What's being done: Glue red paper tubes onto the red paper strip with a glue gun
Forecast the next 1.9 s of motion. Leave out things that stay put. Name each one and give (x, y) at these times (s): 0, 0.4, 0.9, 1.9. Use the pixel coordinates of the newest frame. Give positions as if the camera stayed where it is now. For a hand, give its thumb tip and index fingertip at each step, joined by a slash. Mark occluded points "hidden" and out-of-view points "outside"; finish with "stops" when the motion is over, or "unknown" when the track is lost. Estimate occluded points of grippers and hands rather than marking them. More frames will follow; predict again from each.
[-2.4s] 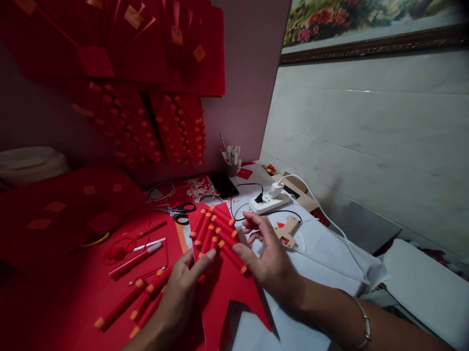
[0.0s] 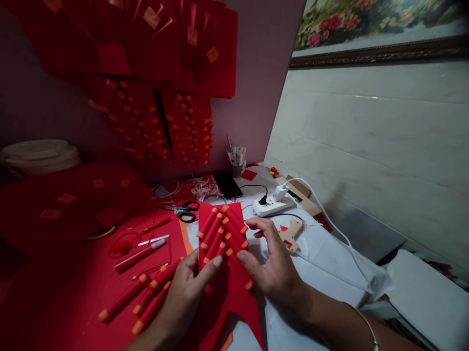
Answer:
red paper strip with glued tubes: (225, 271) (226, 268) (226, 268) (234, 290)
left hand: (225, 257)/(226, 253) (228, 257)/(225, 257) (230, 258)/(228, 255) (175, 263)/(166, 271)
right hand: (239, 254)/(245, 226) (231, 260)/(240, 221) (231, 259)/(233, 228) (234, 284)/(235, 235)

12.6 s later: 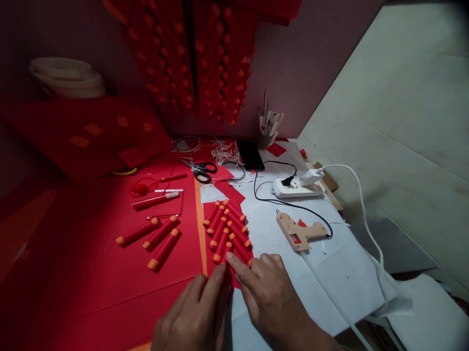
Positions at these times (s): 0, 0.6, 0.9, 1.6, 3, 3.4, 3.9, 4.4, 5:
left hand: (219, 294)/(222, 268) (219, 294)/(222, 268) (221, 293)/(216, 267) (213, 299)/(220, 270) (215, 297)/(220, 269) (217, 298)/(221, 269) (204, 272)/(212, 269) (228, 247)/(223, 257) (226, 246)/(222, 257)
right hand: (245, 278)/(226, 256) (248, 277)/(232, 252) (250, 277)/(232, 254) (246, 282)/(226, 262) (245, 282)/(225, 262) (249, 279)/(231, 258) (255, 269)/(243, 247) (254, 273)/(241, 248) (256, 272)/(240, 251)

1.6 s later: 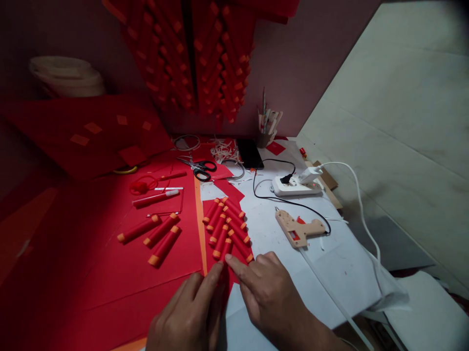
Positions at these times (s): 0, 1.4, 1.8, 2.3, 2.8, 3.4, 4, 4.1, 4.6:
left hand: (213, 294)/(220, 266) (214, 292)/(220, 265) (217, 293)/(221, 265) (203, 267)/(211, 264) (227, 243)/(223, 253) (225, 243)/(222, 253) (227, 244)/(225, 254) (228, 244)/(226, 255) (166, 230)/(155, 245)
right hand: (245, 278)/(225, 258) (244, 277)/(224, 258) (248, 274)/(230, 254) (254, 265)/(242, 243) (253, 269)/(241, 244) (255, 268)/(240, 247) (254, 268)/(238, 247) (254, 268)/(238, 247) (251, 267)/(241, 244)

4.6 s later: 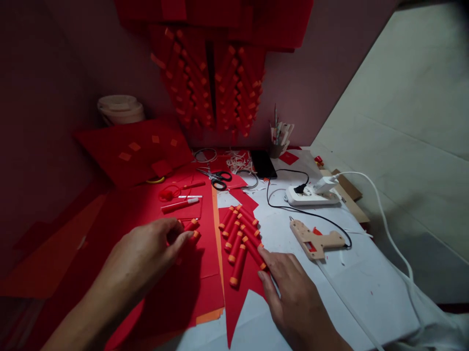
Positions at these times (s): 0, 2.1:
red paper strip with glued tubes: (243, 263) (244, 252)
red paper tube with orange ends: (189, 241) (237, 283)
left hand: (189, 232)/(180, 245) (235, 276)/(250, 268)

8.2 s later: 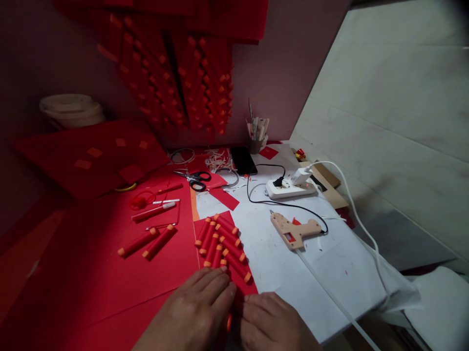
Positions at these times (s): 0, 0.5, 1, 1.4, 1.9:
red paper tube with orange ends: (229, 312) (229, 312) (167, 289) (225, 317) (224, 313)
left hand: (205, 314)/(237, 304) (207, 312)/(236, 306) (170, 291)/(197, 260) (199, 306)/(240, 300) (202, 307)/(237, 295)
right hand: (244, 325)/(238, 332) (247, 324)/(237, 332) (247, 328)/(233, 330) (250, 328)/(242, 342) (250, 326)/(240, 339)

